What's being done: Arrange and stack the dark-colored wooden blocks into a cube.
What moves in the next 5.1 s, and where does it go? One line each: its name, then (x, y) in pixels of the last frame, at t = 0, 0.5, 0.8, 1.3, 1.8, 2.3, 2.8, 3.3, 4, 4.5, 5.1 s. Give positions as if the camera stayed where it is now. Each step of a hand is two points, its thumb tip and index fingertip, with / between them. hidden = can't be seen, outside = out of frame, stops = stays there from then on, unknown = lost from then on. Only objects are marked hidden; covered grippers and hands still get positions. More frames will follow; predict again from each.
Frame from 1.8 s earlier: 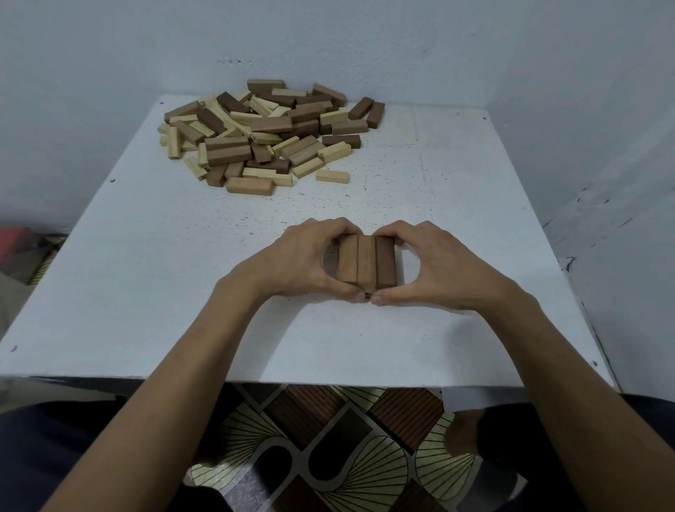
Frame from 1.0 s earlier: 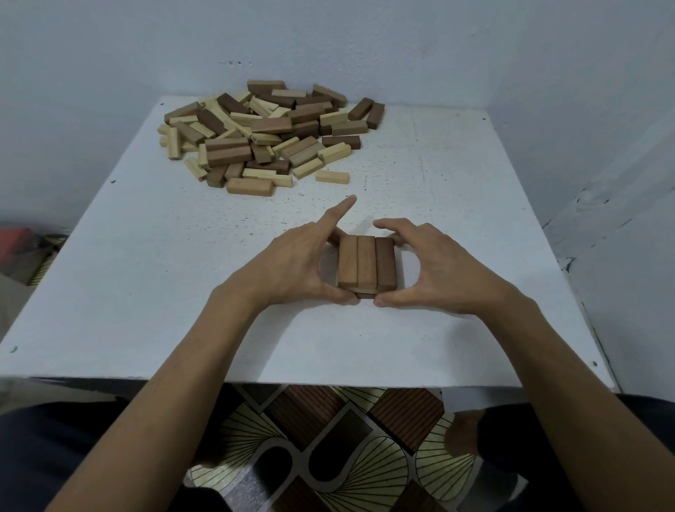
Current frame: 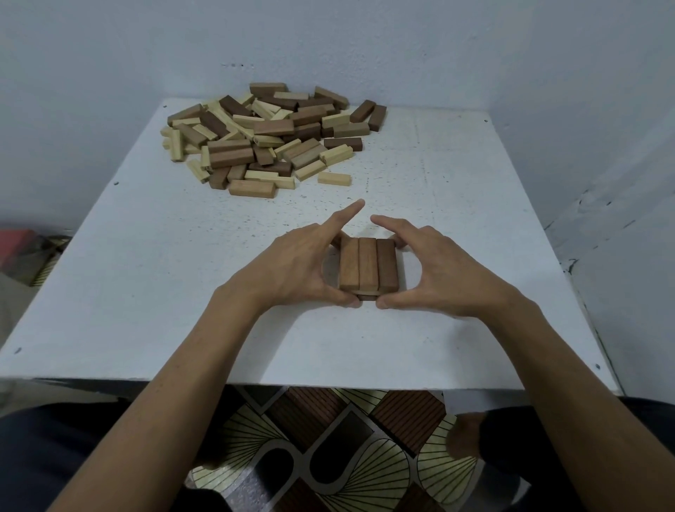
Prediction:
left hand: (360, 304)/(361, 198) (364, 300)/(364, 196) (370, 295)/(364, 193) (344, 249)/(325, 215) (357, 257)/(334, 226) (355, 254)/(335, 224) (364, 307)/(339, 203) (356, 300)/(351, 201) (356, 301)/(353, 201) (357, 302)/(352, 203) (351, 280)/(347, 185)
right hand: (376, 303)/(373, 217) (376, 303)/(376, 215) (373, 304)/(380, 208) (380, 276)/(418, 214) (379, 288)/(411, 225) (377, 287)/(409, 226) (378, 301)/(398, 199) (377, 297)/(382, 202) (377, 300)/(382, 204) (374, 300)/(382, 205) (398, 237)/(401, 174)

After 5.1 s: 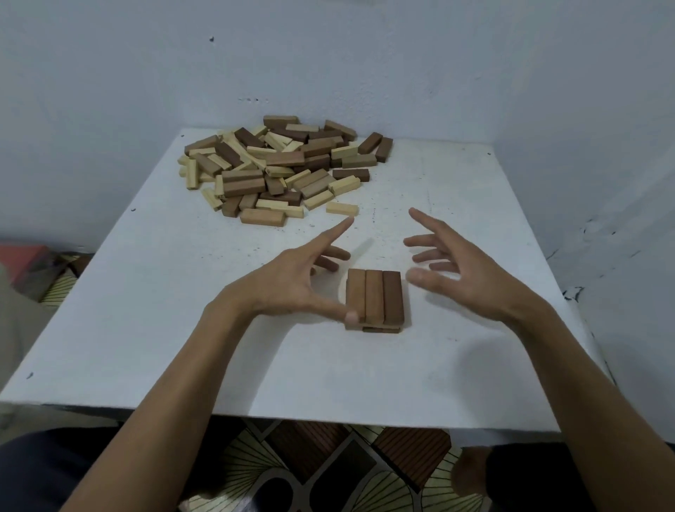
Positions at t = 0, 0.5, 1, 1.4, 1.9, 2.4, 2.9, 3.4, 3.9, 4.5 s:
dark brown wooden block: (351, 174) (351, 174) (366, 172) (372, 169) (336, 188) (224, 300) (218, 313) (243, 300) stops
medium brown wooden block: (369, 143) (369, 143) (380, 148) (408, 163) (390, 192) (254, 316) (250, 319) (250, 314) (245, 312) (244, 311)
brown wooden block: (384, 149) (384, 149) (387, 153) (408, 172) (392, 209) (262, 334) (265, 331) (257, 329) (250, 328) (248, 328)
left hand: (358, 312)/(355, 217) (359, 164)/(359, 160) (364, 170)/(364, 171) (369, 176)/(375, 172) (345, 196)/(345, 186) (235, 301)/(237, 295) (231, 348)/(242, 303) (237, 347)/(248, 294) (228, 344)/(221, 279) (230, 342)/(218, 278)
right hand: (404, 271)/(407, 208) (399, 146)/(380, 140) (396, 150)/(375, 143) (408, 178)/(406, 162) (381, 215)/(376, 180) (256, 339)/(252, 311) (259, 339)/(254, 304) (250, 339)/(260, 286) (258, 338)/(271, 273) (263, 331)/(281, 275)

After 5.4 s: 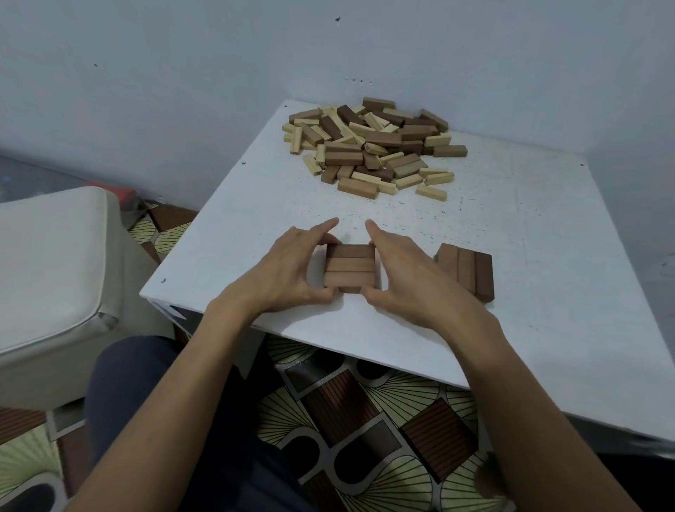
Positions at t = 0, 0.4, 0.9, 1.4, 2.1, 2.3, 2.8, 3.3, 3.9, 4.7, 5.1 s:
dark brown wooden block: (350, 251) (382, 230) (473, 238) (476, 248) stops
medium brown wooden block: (350, 265) (383, 245) (476, 252) (477, 262) stops
brown wooden block: (350, 281) (382, 261) (474, 268) (475, 278) stops
left hand: (339, 290)/(339, 220) (369, 272)/(375, 192) (457, 276)/(464, 201) (462, 288)/(469, 215) (452, 230)/(441, 214) (447, 234)/(481, 243) (455, 242)/(489, 255) (469, 239)/(445, 219) (455, 296)/(450, 210) (458, 298)/(459, 212) (454, 304)/(450, 209)
right hand: (361, 285)/(367, 214) (391, 273)/(399, 192) (485, 280)/(500, 204) (485, 289)/(498, 217) (529, 255)/(509, 238) (530, 251)/(494, 241) (520, 261)/(502, 242) (517, 256)/(519, 234) (486, 303)/(502, 225) (480, 304)/(496, 232) (476, 316)/(502, 229)

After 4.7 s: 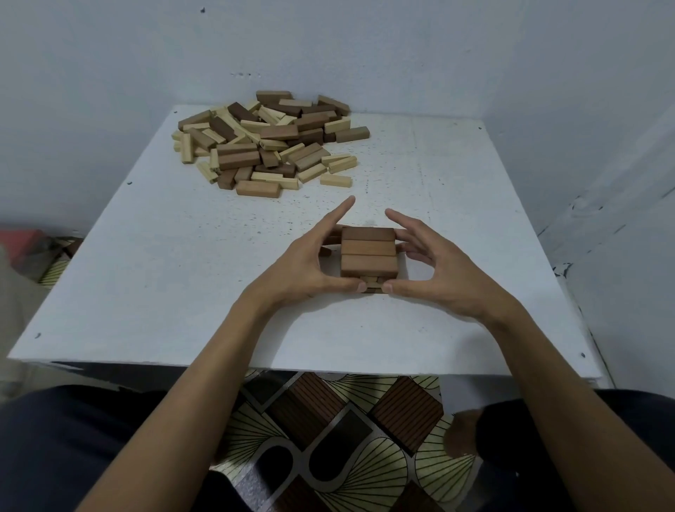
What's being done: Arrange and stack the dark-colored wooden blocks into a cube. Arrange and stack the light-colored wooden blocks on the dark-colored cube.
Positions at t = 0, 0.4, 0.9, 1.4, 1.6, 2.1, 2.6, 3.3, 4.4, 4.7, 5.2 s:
warm brown wooden block: (312, 121) (312, 121) (312, 121) (312, 121) (312, 121) (312, 121) (312, 121) (312, 121) (310, 120) (342, 105) (366, 130)
pale yellow wooden block: (337, 126) (337, 126) (337, 126) (337, 126) (337, 126) (337, 126) (337, 126) (337, 126) (335, 121) (334, 120) (356, 139)
left hand: (364, 285)/(351, 198) (360, 292)/(342, 196) (363, 290)/(344, 196) (363, 291)/(348, 200) (364, 290)/(348, 200) (364, 291)/(344, 196) (363, 292)/(344, 195) (348, 238)/(331, 180) (281, 132)/(281, 119) (283, 130)/(284, 115) (287, 144)/(288, 130)
right hand: (383, 287)/(387, 212) (385, 299)/(394, 208) (382, 295)/(394, 207) (379, 296)/(392, 208) (380, 295)/(392, 207) (380, 294)/(394, 206) (381, 293)/(394, 204) (401, 244)/(402, 186) (315, 125)/(315, 115) (346, 114)/(349, 105) (365, 145)/(362, 133)

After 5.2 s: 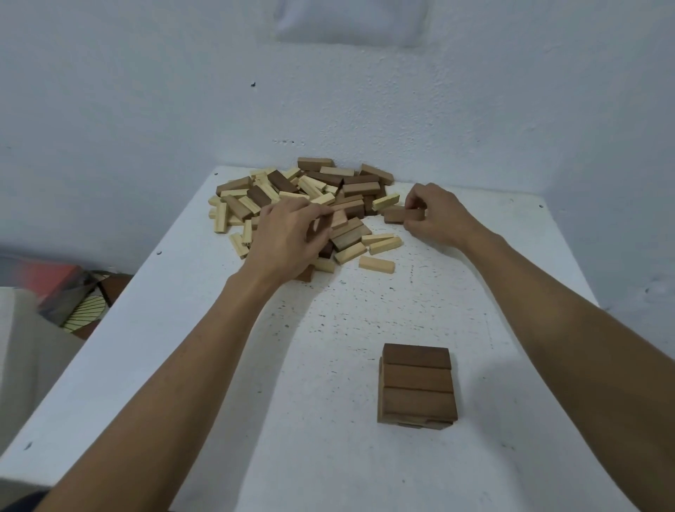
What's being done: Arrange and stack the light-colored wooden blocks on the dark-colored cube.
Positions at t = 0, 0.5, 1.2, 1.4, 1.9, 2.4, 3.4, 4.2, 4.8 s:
reddish-brown wooden block: (330, 220) (329, 246) (290, 331) (245, 370) (228, 400) (238, 405) (256, 411) (245, 417) (245, 420)
grayish tan wooden block: (401, 215) (419, 238) (346, 317) (278, 394) (252, 420) (254, 424) (275, 413) (265, 420) (263, 423)
warm brown wooden block: (413, 210) (421, 232) (349, 305) (285, 382) (267, 405) (272, 413) (291, 417) (283, 428) (283, 424)
left hand: (327, 226)/(329, 210) (327, 253)/(328, 234) (292, 335)/(296, 300) (260, 371)/(261, 328) (237, 422)/(253, 355) (270, 432)/(261, 366) (275, 447)/(274, 359) (262, 462)/(273, 360) (266, 455)/(262, 352)
right hand: (411, 224)/(408, 212) (428, 241)/(428, 230) (358, 307)/(358, 287) (298, 377)/(298, 355) (282, 406)/(279, 379) (308, 392)/(283, 369) (318, 406)/(302, 407) (283, 447)/(270, 383) (271, 454)/(261, 386)

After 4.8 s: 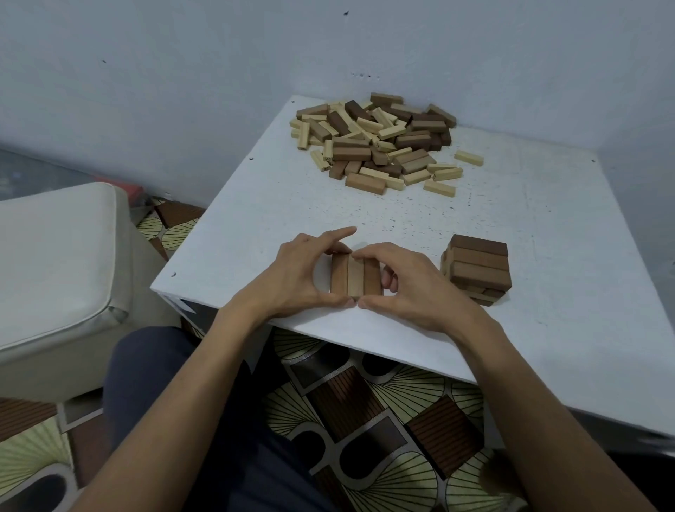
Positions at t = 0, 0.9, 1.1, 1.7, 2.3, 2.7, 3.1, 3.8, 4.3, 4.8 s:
reddish-brown wooden block: (340, 274) (468, 251) stops
grayish tan wooden block: (355, 277) (490, 254) (496, 256) (489, 251) stops
warm brown wooden block: (372, 277) (510, 258) (515, 260) (507, 255) stops
left hand: (354, 301)/(355, 228) (481, 283)/(491, 188) (489, 281)/(499, 191) (483, 277)/(493, 190) (456, 214)/(447, 205) (461, 224)/(456, 214) (460, 223)/(456, 216) (461, 222)/(462, 220) (476, 289)/(471, 199) (467, 288)/(473, 225)
right hand: (359, 300)/(352, 253) (490, 284)/(498, 201) (495, 285)/(502, 204) (489, 277)/(492, 204) (564, 240)/(530, 223) (542, 247)/(514, 227) (542, 252)/(514, 230) (541, 246)/(516, 232) (492, 295)/(515, 212) (490, 293)/(499, 232)

